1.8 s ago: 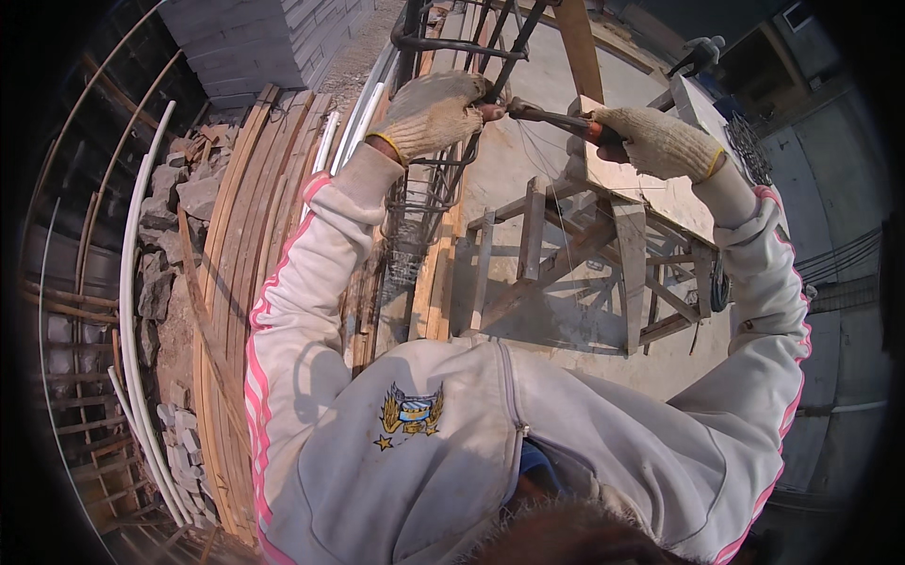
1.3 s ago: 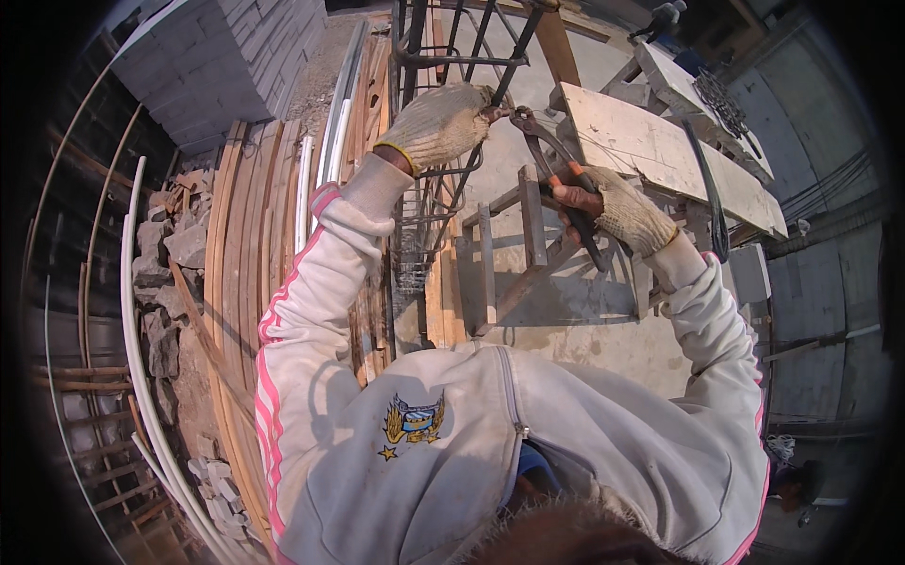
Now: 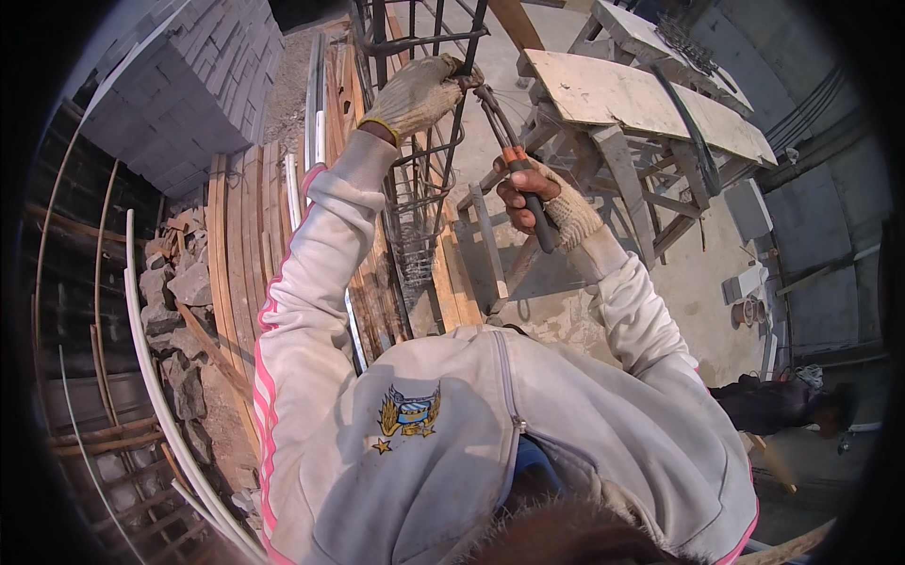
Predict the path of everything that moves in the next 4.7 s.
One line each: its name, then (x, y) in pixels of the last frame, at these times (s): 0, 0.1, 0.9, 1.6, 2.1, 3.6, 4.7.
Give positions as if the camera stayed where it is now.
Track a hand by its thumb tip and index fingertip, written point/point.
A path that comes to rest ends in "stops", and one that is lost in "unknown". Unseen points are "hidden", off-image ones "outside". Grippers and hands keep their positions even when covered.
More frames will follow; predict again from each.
pincers with orange and black handles: (513, 155) (520, 160) (527, 146) (462, 155) (512, 156) (488, 181) (503, 175)
left hand: (454, 85)/(460, 67) (467, 83)/(459, 73) (472, 82)/(464, 76) (448, 86)/(455, 72) (490, 122)/(456, 124) (466, 108)/(472, 120) (471, 107)/(476, 118)
right hand: (516, 178)/(499, 168) (515, 188)/(513, 159) (543, 165)/(523, 148) (446, 158)/(437, 176) (526, 169)/(503, 175) (497, 196)/(496, 183) (504, 196)/(508, 178)

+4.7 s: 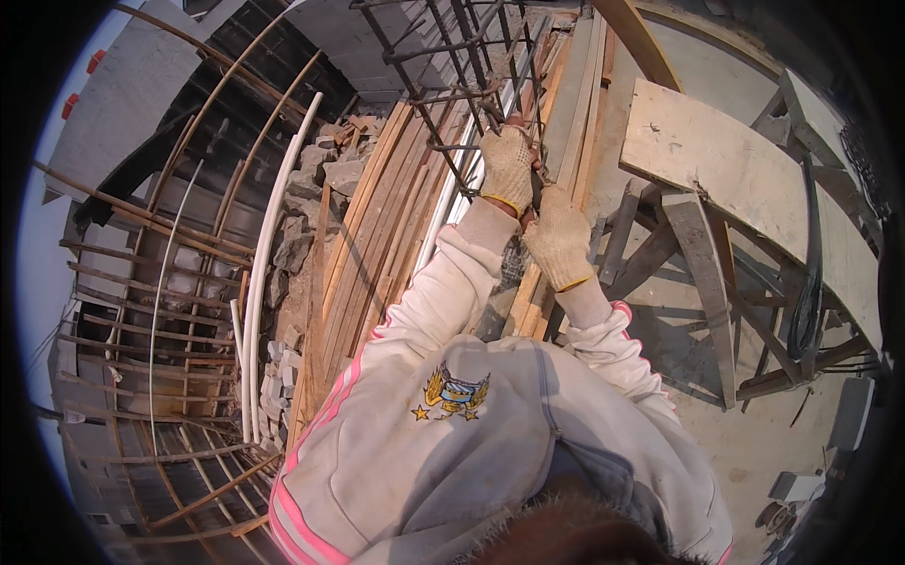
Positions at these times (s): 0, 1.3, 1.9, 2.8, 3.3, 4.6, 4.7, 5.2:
pincers with orange and black handles: (537, 195) (534, 179) (527, 226) (514, 227) (477, 229) (593, 136) (574, 143) (530, 127)
left hand: (514, 116)/(519, 129) (507, 129)/(534, 143) (514, 179)/(518, 184) (490, 177)/(495, 175) (460, 180)/(465, 180) (451, 101)/(450, 93) (447, 100)/(450, 93) (440, 94)/(441, 92)
right hand: (527, 215)/(544, 201) (513, 224)/(508, 223) (510, 266)/(527, 236) (506, 258)/(503, 225) (483, 267)/(479, 240) (561, 154)/(574, 137) (548, 155)/(560, 142) (524, 150)/(533, 132)

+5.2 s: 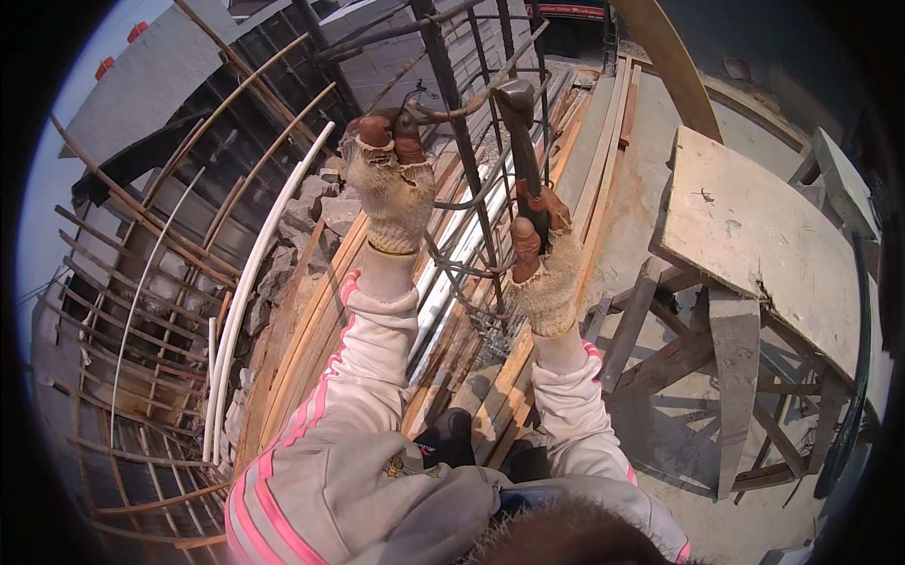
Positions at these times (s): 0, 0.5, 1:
pincers with orange and black handles: (530, 184) (553, 167) (542, 204)
right hand: (516, 219)/(534, 191) (553, 216)/(543, 197) (544, 246)/(518, 226)

